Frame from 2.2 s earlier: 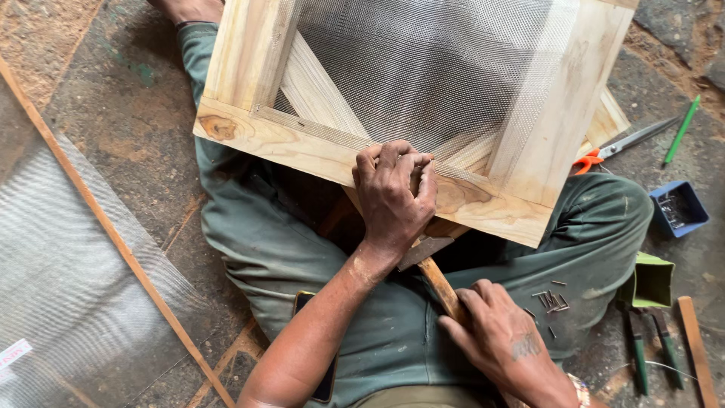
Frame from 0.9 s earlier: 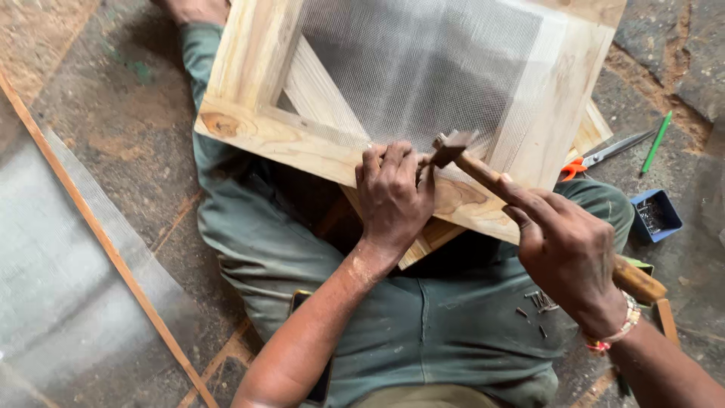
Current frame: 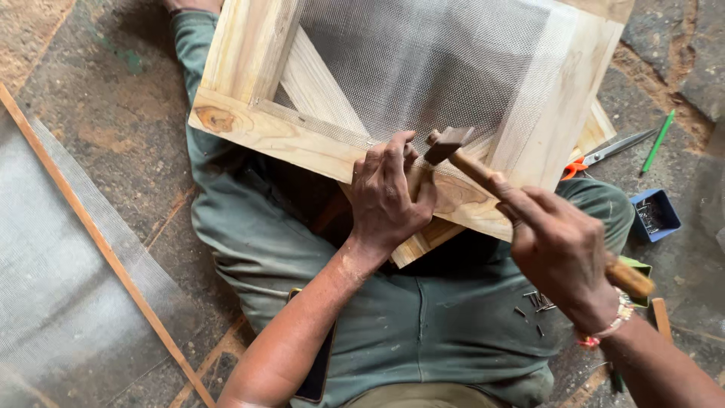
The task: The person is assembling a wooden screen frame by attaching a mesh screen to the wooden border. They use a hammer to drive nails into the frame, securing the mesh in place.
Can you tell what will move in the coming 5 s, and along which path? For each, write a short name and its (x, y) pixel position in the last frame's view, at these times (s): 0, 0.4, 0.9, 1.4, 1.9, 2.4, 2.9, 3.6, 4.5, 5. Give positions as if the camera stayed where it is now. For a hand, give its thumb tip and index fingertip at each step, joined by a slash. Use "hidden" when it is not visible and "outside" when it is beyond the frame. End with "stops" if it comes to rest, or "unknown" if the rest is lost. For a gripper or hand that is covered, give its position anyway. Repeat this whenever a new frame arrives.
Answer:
wooden-handled hammer: (502, 190) (513, 186) (522, 179) (522, 184) (499, 199) (457, 301) (455, 319) stops
wooden frame with mesh screen: (411, 66) (410, 66) (414, 66) (412, 63) (414, 63) (429, 70) (432, 76) (479, 49) (456, 55) (475, 38)
left hand: (425, 175)/(412, 129) (411, 175)/(408, 131) (409, 177)/(408, 135) (404, 177)/(404, 133) (399, 173)/(403, 135) (380, 177)/(372, 144) (356, 185)/(300, 151) (402, 166)/(353, 113) (437, 229)/(418, 166) (418, 237)/(418, 166)
right hand: (509, 212)/(499, 189) (517, 199)/(520, 187) (539, 197)/(505, 170) (538, 201)/(509, 175) (515, 216)/(499, 195) (466, 332)/(462, 300) (533, 196)/(562, 202) (628, 106)/(662, 114) (498, 171)/(480, 145) (483, 185)/(504, 144)

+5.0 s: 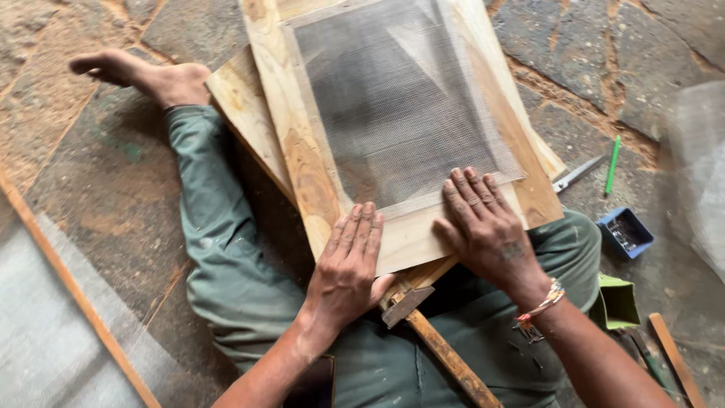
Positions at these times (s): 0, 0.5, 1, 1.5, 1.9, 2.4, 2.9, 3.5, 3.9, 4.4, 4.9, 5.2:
wooden frame with mesh screen: (399, 104) (397, 100) (385, 104) (384, 102) (396, 118) (418, 106) (427, 110) (425, 112) (414, 125) (401, 103) (397, 100) (403, 115)
left hand: (391, 277)/(376, 214) (388, 273)/(365, 215) (387, 266)/(356, 219) (368, 256)/(357, 233) (371, 281)/(366, 244) (428, 257)/(437, 235) (539, 297)/(541, 296) (444, 248)/(454, 226) (353, 207)/(355, 200) (350, 208)/(350, 204) stops
right hand: (439, 221)/(448, 183) (429, 225)/(446, 182) (382, 243)/(370, 208) (374, 253)/(361, 216) (374, 269)/(371, 227) (381, 252)/(393, 211) (373, 252)/(399, 209) (359, 256)/(379, 207) (354, 263)/(372, 215) stops

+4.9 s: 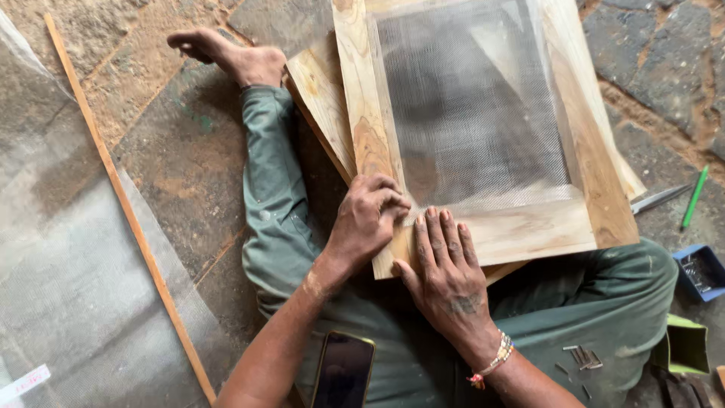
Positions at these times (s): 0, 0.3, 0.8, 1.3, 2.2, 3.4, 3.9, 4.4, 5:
wooden-handled hammer: hidden hidden hidden hidden hidden hidden hidden (487, 351) (469, 260)
wooden frame with mesh screen: (470, 108) (475, 122) (474, 122) (474, 122) (474, 126) (475, 127) (469, 126) stops
left hand: (402, 206)/(405, 204) (401, 206)/(403, 202) (403, 211)/(404, 206) (403, 209)/(403, 205) (406, 214)/(405, 209) (403, 219)/(407, 213) (409, 219)/(404, 217) (405, 218)/(403, 216) (403, 218)/(401, 214)

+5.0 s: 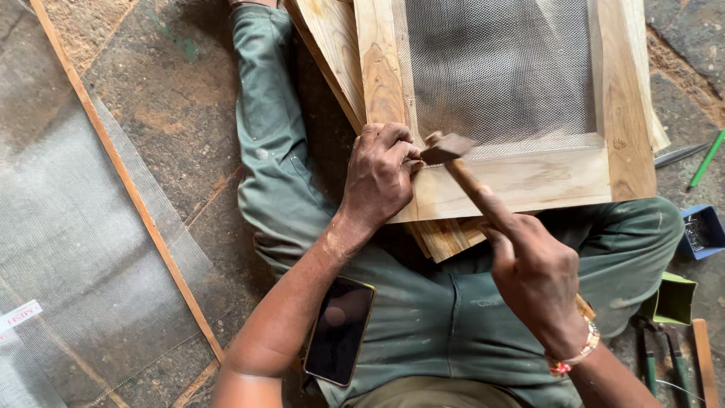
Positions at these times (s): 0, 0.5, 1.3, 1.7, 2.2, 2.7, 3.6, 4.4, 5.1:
wooden-handled hammer: (493, 207) (486, 199) (488, 201) (486, 195) (481, 197) (478, 201) (488, 277) (414, 251) (414, 251)
wooden frame with mesh screen: (501, 54) (499, 54) (496, 57) (500, 58) (502, 58) (507, 64) (518, 59) (489, 73) (489, 73)
small metal nail: hidden hidden hidden hidden hidden hidden hidden (583, 328) (583, 313)
left hand: (415, 160)/(413, 156) (413, 156)/(412, 155) (415, 152)/(409, 128) (413, 153)/(409, 130) (412, 155)/(411, 128) (405, 147)/(414, 128) (409, 145)/(415, 123) (478, 190)/(481, 156) (522, 261)/(537, 233)
right hand: (492, 231)/(488, 187) (497, 228)/(484, 185) (500, 226)/(494, 183) (501, 219)/(492, 189) (495, 223)/(505, 186) (500, 218)/(495, 184) (484, 297)/(491, 254) (588, 338)/(595, 334) (578, 319)/(593, 308)

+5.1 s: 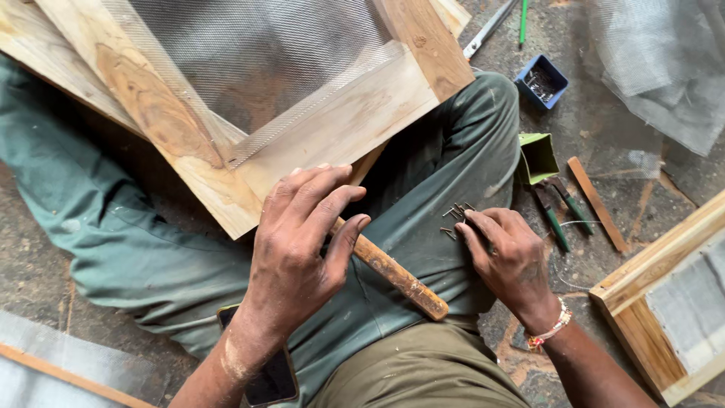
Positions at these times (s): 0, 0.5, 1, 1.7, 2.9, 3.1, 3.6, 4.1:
wooden frame with mesh screen: (255, 51) (255, 51) (250, 3) outside outside outside (276, 46) (273, 32)
small metal nail: (464, 220) (412, 233) hidden hidden hidden hidden hidden hidden
left hand: (364, 221)/(358, 189) (399, 255)/(404, 228) (177, 170)/(167, 163) (65, 3)/(65, 3) (194, 137)/(187, 130) (81, 99)/(81, 99) outside (181, 141)/(181, 139)
right hand: (464, 227)/(470, 211) (420, 236)/(416, 228) (422, 110)/(472, 63) (344, 215)/(371, 178) outside outside (415, 197)/(432, 202) (477, 13)/outside

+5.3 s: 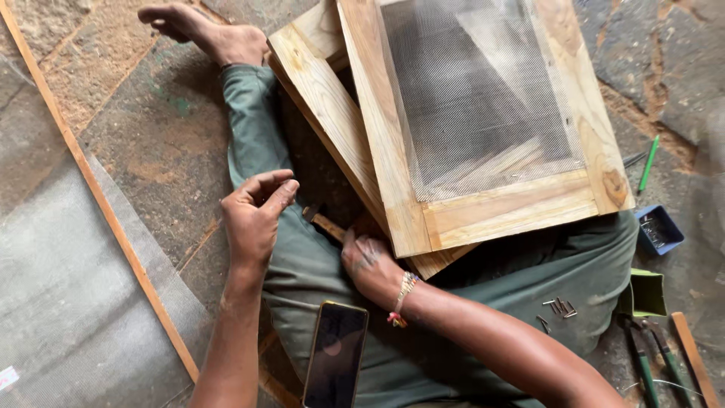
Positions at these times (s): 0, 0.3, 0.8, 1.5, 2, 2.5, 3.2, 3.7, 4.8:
wooden-handled hammer: (343, 236) (347, 233) (427, 236) (525, 250) (524, 248) (522, 248) (526, 246) (531, 196) (526, 182)
small metal nail: (294, 178) (304, 178) (403, 164) (450, 172) (449, 176) (447, 182) (453, 180) (451, 178) (441, 184)
left hand: (292, 183)/(288, 172) (297, 181)/(294, 170) (394, 167)/(394, 161) (449, 173)/(444, 175) (448, 178)/(441, 180) (449, 183)/(438, 187) (448, 183)/(444, 178) (448, 181)/(444, 175) (438, 190)/(438, 176)
right hand: (353, 256)/(352, 229) (363, 257)/(352, 224) (424, 294)/(402, 251) (513, 321)/(523, 290) (511, 319)/(521, 289) (508, 322)/(518, 290) (516, 320)/(530, 283) (526, 268)/(536, 234) (526, 254)/(533, 220)

